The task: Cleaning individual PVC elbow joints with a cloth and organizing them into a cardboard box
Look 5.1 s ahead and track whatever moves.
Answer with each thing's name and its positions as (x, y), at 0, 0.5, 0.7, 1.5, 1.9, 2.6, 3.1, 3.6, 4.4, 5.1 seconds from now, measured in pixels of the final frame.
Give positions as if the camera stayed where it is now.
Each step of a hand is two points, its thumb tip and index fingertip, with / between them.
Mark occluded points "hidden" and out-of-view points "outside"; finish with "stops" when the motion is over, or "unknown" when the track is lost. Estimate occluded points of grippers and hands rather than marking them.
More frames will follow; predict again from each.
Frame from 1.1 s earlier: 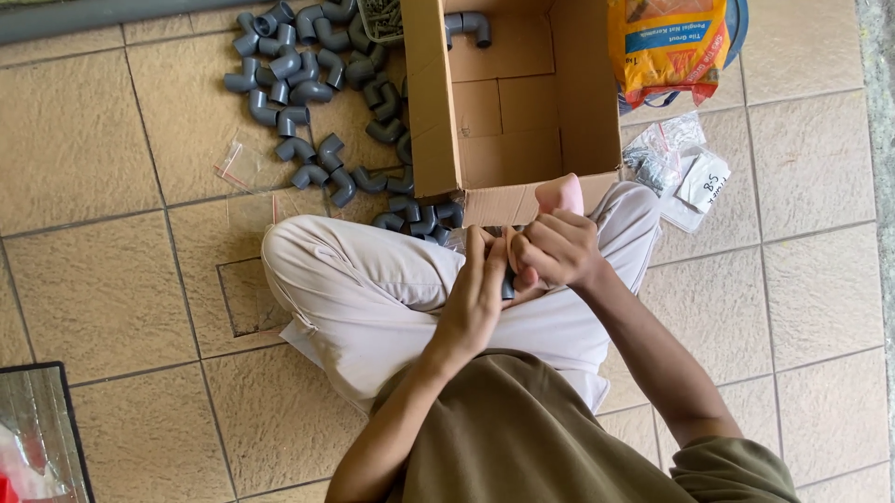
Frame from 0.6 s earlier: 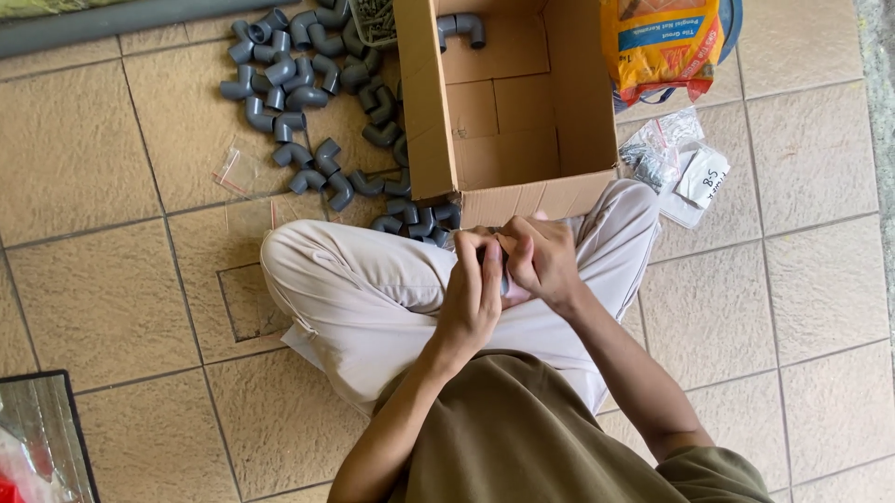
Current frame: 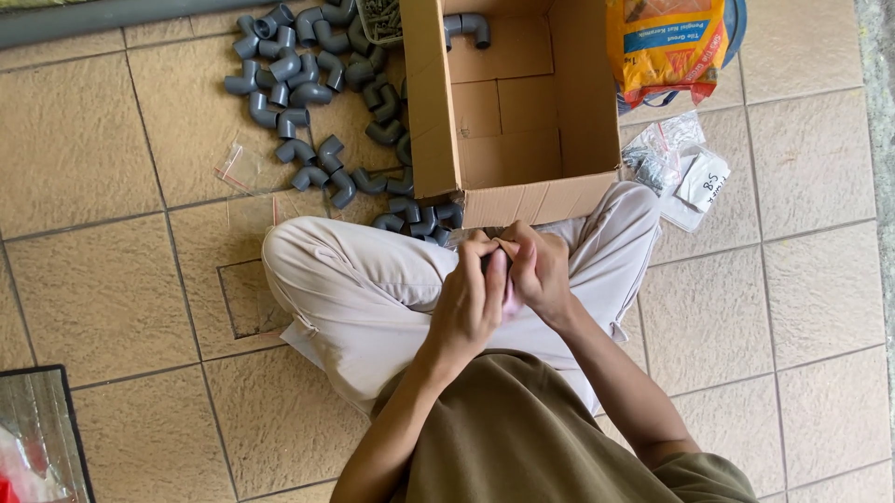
gray PVC elbow joint: (495, 264) (494, 254) (472, 242) (475, 259) (479, 243) (483, 244) (499, 245) (518, 235) (493, 227) (494, 248)
pink cloth: (510, 293) (526, 295) (542, 272) (513, 273) (528, 282) (510, 288) (508, 302) (525, 297) (511, 300) (513, 287)
left hand: (503, 256)/(499, 241) (476, 241)/(492, 232) (449, 234)/(470, 218) (464, 244)/(481, 231) (477, 246)/(477, 227) (434, 252)/(483, 234) (488, 258)/(498, 226) (457, 247)/(490, 218) (486, 240)/(494, 202) (481, 249)/(496, 236)
right hand: (527, 238)/(496, 251) (549, 214)/(547, 231) (572, 210)/(550, 230) (508, 284)/(502, 248) (506, 252)/(512, 262) (502, 260)/(511, 267) (507, 247)/(511, 258) (535, 236)/(529, 243) (550, 248)/(507, 255) (512, 258)/(527, 247)

